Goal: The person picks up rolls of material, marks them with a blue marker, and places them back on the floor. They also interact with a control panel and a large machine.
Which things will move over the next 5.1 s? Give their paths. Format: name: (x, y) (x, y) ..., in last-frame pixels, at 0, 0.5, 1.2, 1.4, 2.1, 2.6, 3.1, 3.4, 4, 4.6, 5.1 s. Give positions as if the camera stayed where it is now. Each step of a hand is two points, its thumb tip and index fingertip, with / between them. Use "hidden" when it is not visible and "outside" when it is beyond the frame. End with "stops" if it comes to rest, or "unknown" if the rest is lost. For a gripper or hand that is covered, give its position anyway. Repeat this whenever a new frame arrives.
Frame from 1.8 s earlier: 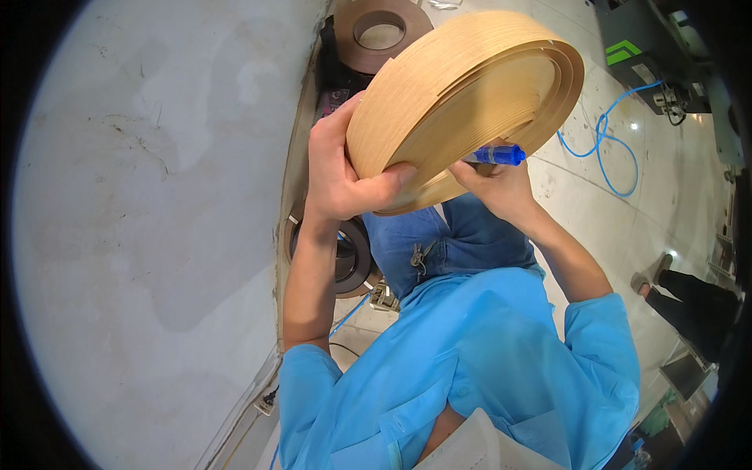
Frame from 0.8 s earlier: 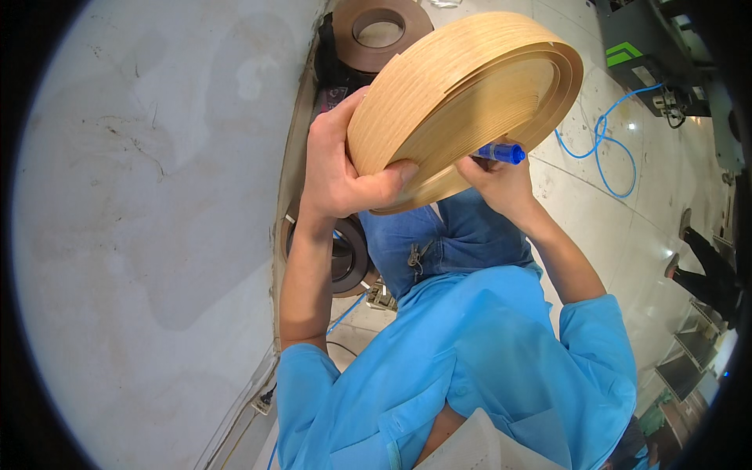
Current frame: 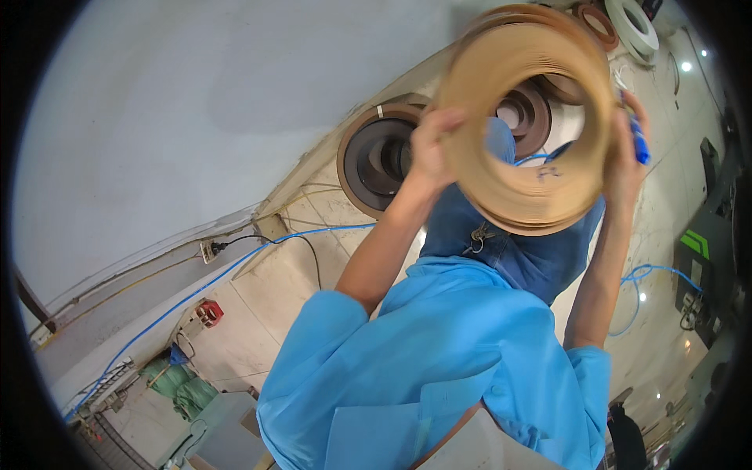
light tan wood-grain edge banding roll: (526, 120) (382, 166) (395, 159) (406, 130) stops
blue marker: (636, 133) (420, 133) (403, 83) (584, 50) (637, 41) (639, 124) (618, 219) (618, 219) (618, 219) (618, 219) (612, 221)
white edge banding roll: (633, 26) (633, 26) (633, 26) (633, 26) (630, 21) (633, 31) (649, 51) (663, 64) (659, 126) (637, 149) (640, 148)
left hand: (448, 113)/(474, 105) (330, 183)/(346, 178) (335, 182)/(338, 183) (323, 185)/(325, 187) (378, 221)/(363, 232) (388, 177)/(380, 183) (487, 82)/(480, 80) (488, 94)/(483, 92) (532, 74)/(530, 72) (620, 144)/(601, 114) (618, 139)/(619, 116)
right hand: (610, 115)/(613, 96) (407, 137)/(410, 113) (438, 88)/(442, 66) (585, 39)/(593, 37) (616, 40)/(627, 22) (621, 53)/(626, 42) (654, 78)/(652, 62) (661, 79)/(662, 75) (638, 145)/(645, 143) (624, 214)/(632, 215) (611, 226)/(615, 227)

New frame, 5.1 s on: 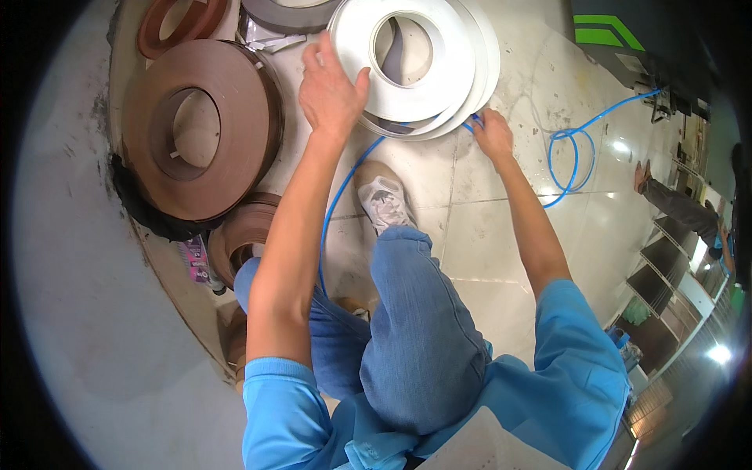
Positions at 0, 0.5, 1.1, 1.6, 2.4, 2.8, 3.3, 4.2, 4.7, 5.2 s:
blue marker: (476, 120) (483, 87) (421, 39) (425, 72) (428, 90) (433, 85) (508, 54) (488, 82) (494, 76) (376, 38)
white edge banding roll: (407, 53) (402, 57) (395, 72) (395, 72) (395, 72) (395, 72) (395, 72) (413, 75) (430, 70) (255, 119)
left hand: (368, 72)/(332, 47) (399, 126)/(386, 105) (388, 147)/(381, 117) (388, 145)/(389, 119) (389, 145)/(390, 119) (390, 145)/(390, 119) (368, 119)/(353, 93) (375, 91)/(377, 94) (413, 102)/(406, 79) (221, 265)/(216, 182)
right hand: (481, 125)/(486, 118) (489, 80)/(467, 65) (443, 66)/(444, 81) (405, 75)/(414, 77) (414, 102)/(423, 101) (419, 99)/(428, 98) (483, 45)/(484, 39) (461, 74)/(478, 66) (464, 72)/(480, 61) (329, 63)/(359, 19)

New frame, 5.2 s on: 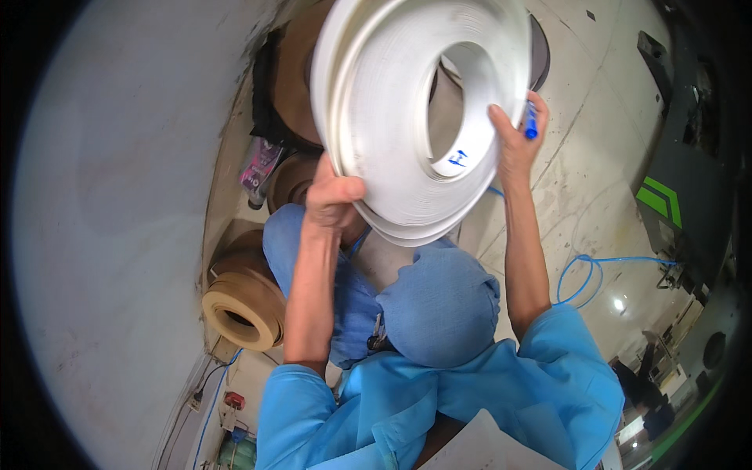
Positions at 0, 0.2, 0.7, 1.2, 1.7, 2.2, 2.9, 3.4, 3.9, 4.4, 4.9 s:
blue marker: (531, 120) (466, 135) (424, 185) (323, 234) (323, 196) (323, 200) (330, 200) (334, 201) (342, 208) (502, 225) hidden
white edge banding roll: (432, 108) (367, 139) (304, 228) (281, 259) (287, 261) (288, 261) (287, 259) (286, 263) (285, 263) (304, 302) (428, 303)
left hand: (368, 185)/(378, 125) (316, 231)/(313, 158) (263, 292)/(260, 235) (250, 285)/(254, 241) (266, 272)/(277, 230) (266, 272)/(278, 227) (269, 268)/(282, 222) (270, 271)/(284, 229) (270, 273)/(284, 230) (300, 343)/(300, 296) (330, 407)/(355, 383)
right hand: (493, 111)/(525, 96) (429, 131)/(462, 109) (405, 186)/(428, 169) (311, 243)/(311, 228) (305, 212)/(311, 198) (307, 212)/(312, 201) (314, 213)/(316, 200) (321, 211)/(320, 198) (328, 214)/(324, 204) (494, 212)/(504, 197) (521, 233)/(501, 197)

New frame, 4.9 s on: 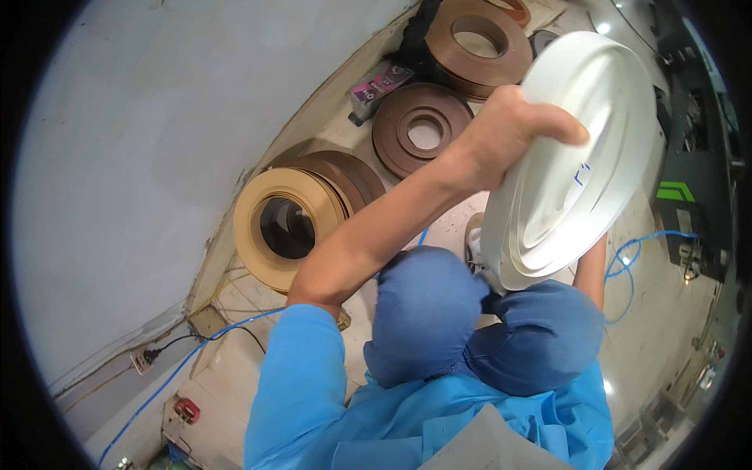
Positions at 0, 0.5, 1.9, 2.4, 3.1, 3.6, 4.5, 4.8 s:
blue marker: hidden hidden (567, 93) (618, 166) (559, 219) (487, 204) (491, 210) (487, 198)
white edge banding roll: (571, 162) (527, 92) (470, 41) stops
gray-brown edge banding roll: (542, 42) hidden (569, 52) (590, 85) (505, 182) (480, 190) (488, 192) (468, 179)
left hand: (578, 137)/(580, 136) (470, 51)/(489, 57) (440, 71)/(428, 65) (558, 122)/(550, 144) (487, 171)/(486, 168) (455, 193)/(456, 170) (459, 200)/(456, 175) (442, 180)/(447, 156)
right hand: (605, 149)/(584, 134) (596, 96)/(576, 94) (557, 101)/(563, 81) (596, 152)/(603, 147) (550, 211)/(542, 209) (473, 208)/(475, 208) (472, 213)/(473, 214) (473, 200)/(475, 201)

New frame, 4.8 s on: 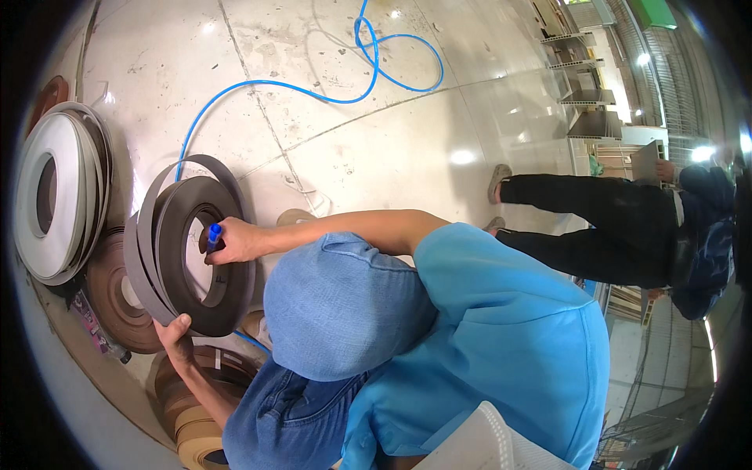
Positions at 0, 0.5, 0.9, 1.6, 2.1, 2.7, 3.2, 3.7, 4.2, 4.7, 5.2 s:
blue marker: (214, 237) (213, 230) (233, 217) (238, 246) (239, 243) (259, 244) (163, 217) (56, 237) (56, 249) hidden hidden
gray-brown edge banding roll: (192, 247) (189, 245) (188, 252) (200, 283) (197, 283) (190, 279) (122, 223) (36, 209) (43, 217) stops
blue marker cap: hidden hidden hidden hidden hidden hidden hidden hidden (82, 296) (81, 131) outside
left hand: (182, 316)/(161, 280) (181, 311)/(164, 268) (187, 304)/(172, 270) (209, 330)/(198, 294) (209, 329)/(196, 292) (186, 288)/(188, 262) (77, 213)/(96, 189) (48, 278)/(52, 282) (60, 277)/(63, 270) (83, 121)/(80, 126) outside
right hand: (211, 262)/(215, 252) (211, 258)/(210, 247) (223, 245)/(226, 237) (233, 269)/(229, 257) (233, 263)/(233, 253) (255, 278)/(231, 228) (161, 275)/(126, 198) (70, 231)/(43, 236) (72, 270)/(38, 249) unknown

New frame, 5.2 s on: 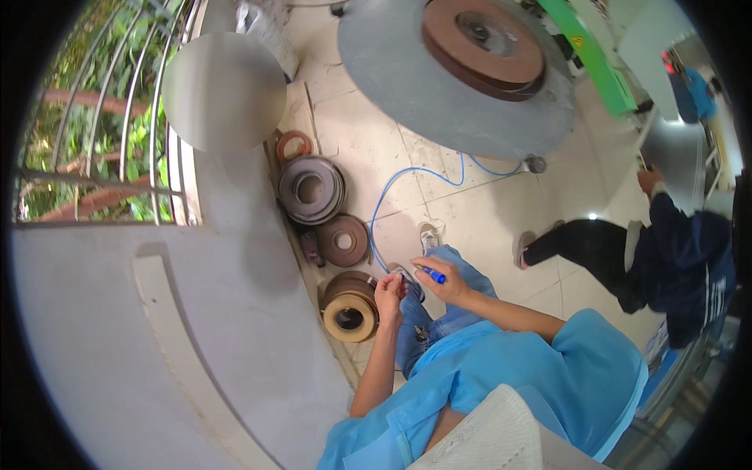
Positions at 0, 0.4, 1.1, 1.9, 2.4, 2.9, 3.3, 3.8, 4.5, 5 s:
blue marker: (431, 273) (589, 248) (630, 296) (604, 334) (614, 331) (576, 356) (597, 350) (582, 387) (601, 432) outside
blue marker cap: (403, 280) (501, 222) (608, 277) (595, 331) (607, 324) hidden hidden hidden hidden hidden
left hand: (397, 274)/(397, 273) (497, 234)/(495, 213) (609, 276)/(610, 270) unknown
right hand: (419, 273)/(416, 256) (588, 249)/(585, 236) (641, 295)/(636, 293) (616, 332)/(609, 329) (623, 329)/(618, 326) (582, 349)/(576, 351) (605, 344)/(597, 345) (587, 383)/(581, 383) (603, 431)/(601, 429) outside

